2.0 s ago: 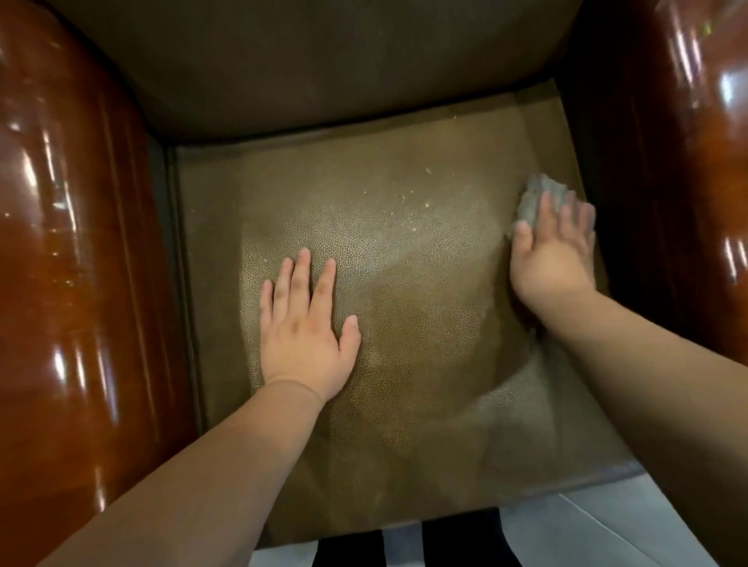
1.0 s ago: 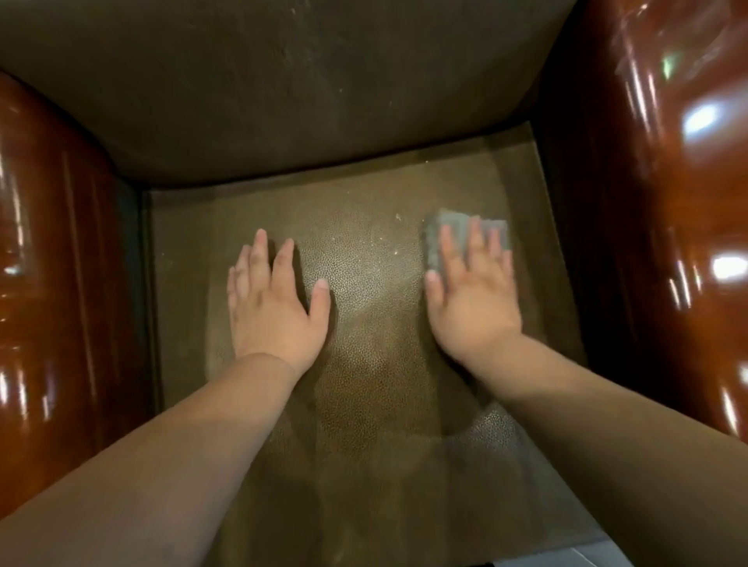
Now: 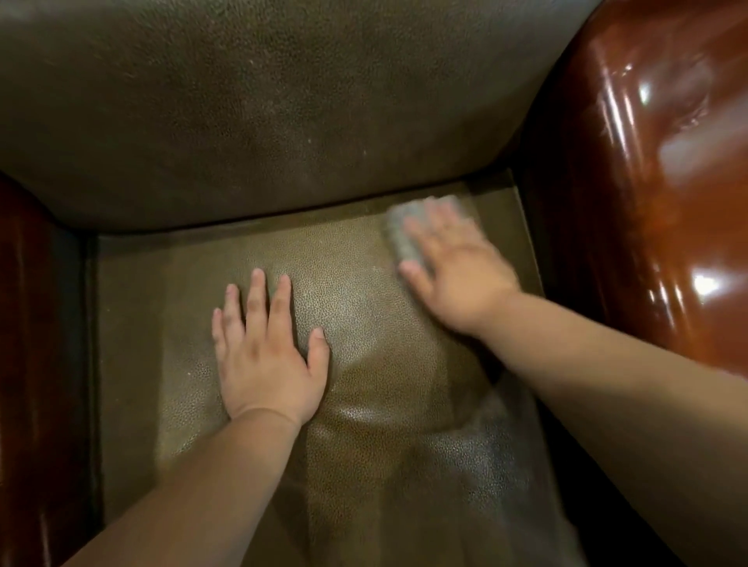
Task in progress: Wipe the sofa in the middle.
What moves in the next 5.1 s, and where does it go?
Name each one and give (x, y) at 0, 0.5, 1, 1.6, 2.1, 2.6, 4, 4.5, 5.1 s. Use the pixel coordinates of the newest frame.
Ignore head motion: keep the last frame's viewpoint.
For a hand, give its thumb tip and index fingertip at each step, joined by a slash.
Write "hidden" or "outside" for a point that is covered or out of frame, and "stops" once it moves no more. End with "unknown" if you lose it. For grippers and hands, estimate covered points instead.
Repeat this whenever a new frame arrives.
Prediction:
small gray cleaning cloth: (423, 224) (416, 212) (390, 221) (295, 268) (142, 324) (106, 311) (106, 257) (125, 290) (255, 243)
left hand: (312, 328)/(276, 279) (312, 330)/(277, 280) (243, 358)/(221, 300) (162, 382)/(126, 344) (151, 407)/(110, 367) (175, 451)/(125, 411) (188, 445)/(129, 409) (184, 446)/(124, 409) (180, 446)/(116, 409)
right hand: (408, 254)/(414, 211) (399, 230)/(407, 201) (379, 232)/(396, 199) (262, 305)/(285, 250) (137, 368)/(139, 315) (103, 352)/(96, 303) (93, 310)/(88, 254) (137, 330)/(123, 283) (250, 273)/(248, 230)

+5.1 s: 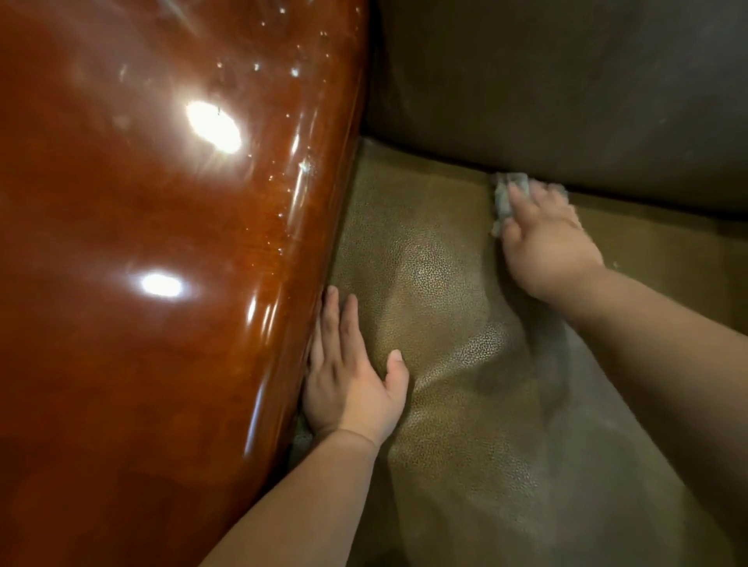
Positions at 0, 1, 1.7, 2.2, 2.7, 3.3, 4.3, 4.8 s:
small gray cleaning cloth: (517, 196) (432, 254) (560, 309) (637, 266) (542, 270) (345, 306) (494, 491) hidden
left hand: (389, 348)/(341, 293) (369, 445)/(328, 375) (468, 344)/(449, 287) (471, 339)/(453, 280) (386, 409)/(378, 342) (360, 460)/(325, 394) (379, 509)/(353, 427) unknown
right hand: (502, 222)/(506, 183) (413, 298)/(409, 253) (560, 356)/(544, 304) (615, 297)/(621, 252) (520, 307)/(528, 257) (350, 363)/(327, 310) (508, 501)/(479, 471) unknown

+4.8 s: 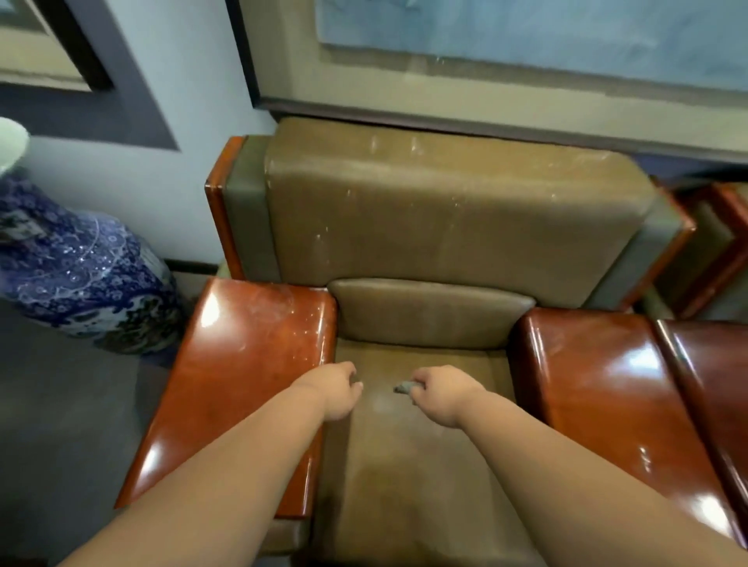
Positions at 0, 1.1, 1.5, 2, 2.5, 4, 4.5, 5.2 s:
small gray cleaning cloth: (407, 387) (453, 289) (423, 234) (384, 182) (304, 143) (287, 155) (290, 157) (352, 132)
left hand: (360, 380)/(352, 372) (351, 273)/(340, 262) (353, 230)/(342, 216) (301, 178)/(295, 170) (269, 155)/(263, 150) (265, 159)/(261, 159) (265, 157)/(261, 158) (321, 130)/(317, 115)
right hand: (409, 383)/(410, 388) (462, 285)/(451, 288) (431, 230)/(424, 234) (386, 181)/(379, 181) (309, 152)/(303, 139) (280, 180)/(278, 156) (287, 179)/(282, 157) (337, 142)/(347, 131)

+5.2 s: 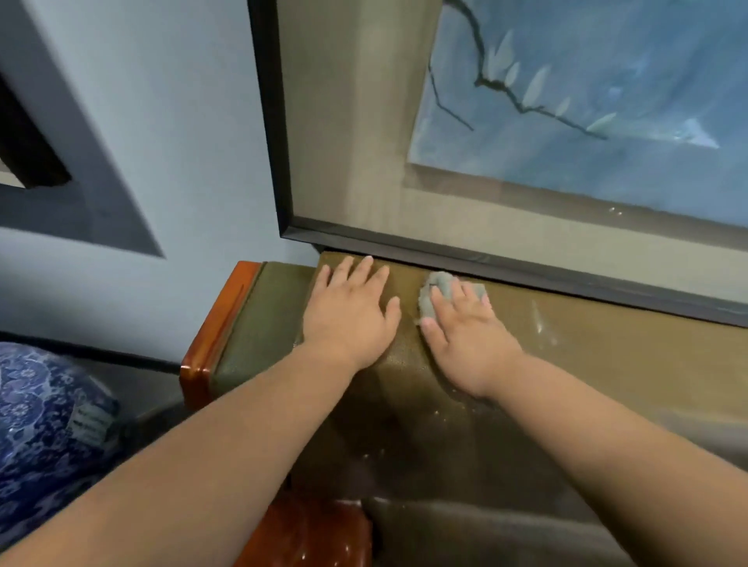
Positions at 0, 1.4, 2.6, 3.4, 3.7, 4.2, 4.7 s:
small gray cleaning cloth: (445, 297) (447, 352) (693, 380) (746, 377) (599, 355) (619, 325) (656, 330)
left hand: (394, 292)/(384, 257) (387, 298)/(376, 273) (535, 320)/(513, 301) (554, 335)/(536, 304) stops
right hand: (422, 318)/(431, 286) (434, 389)/(436, 341) (678, 394)/(684, 370) (729, 393)/(732, 363) (590, 392)/(584, 342) (615, 331)/(608, 302) (660, 333)/(660, 313)

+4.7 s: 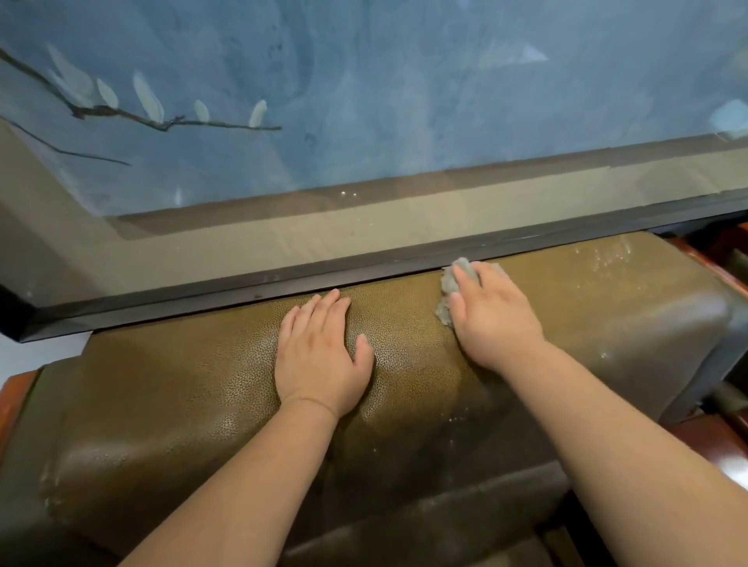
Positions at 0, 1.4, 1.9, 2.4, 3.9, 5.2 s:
small gray cleaning cloth: (460, 286) (656, 313) (700, 290) (678, 276) (602, 297) (667, 328)
left hand: (360, 335)/(342, 302) (549, 315)/(518, 284) (531, 323)/(508, 288) (532, 323)/(508, 288) (530, 323)/(506, 284) (535, 320)/(511, 282)
right hand: (460, 290)/(464, 267) (644, 324)/(644, 290) (679, 298)/(675, 274) (647, 280)/(643, 263) (587, 322)/(580, 292) (621, 338)/(651, 318)

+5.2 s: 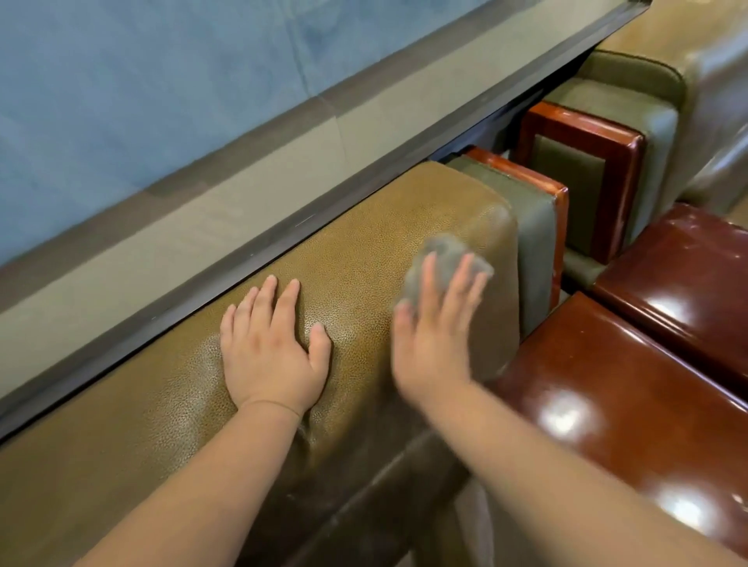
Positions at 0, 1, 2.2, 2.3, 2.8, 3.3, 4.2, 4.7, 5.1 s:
small gray cleaning cloth: (444, 269) (463, 335) (530, 291) (494, 320) (484, 334) (509, 319) (485, 358) (504, 311) (467, 326)
left hand: (315, 321)/(290, 285) (449, 298)/(466, 258) (447, 306)/(466, 254) (447, 304)/(466, 254) (448, 305)/(464, 254) (448, 304)/(466, 253) (449, 301)/(467, 251) (448, 301)/(467, 252) (454, 293)/(470, 250)
right hand: (403, 301)/(434, 261) (423, 354)/(460, 320) (524, 291)/(537, 286) (467, 328)/(491, 307) (464, 343)/(484, 324) (498, 326)/(519, 314) (461, 349)/(484, 353) (482, 315)/(511, 298) (436, 332)/(476, 308)

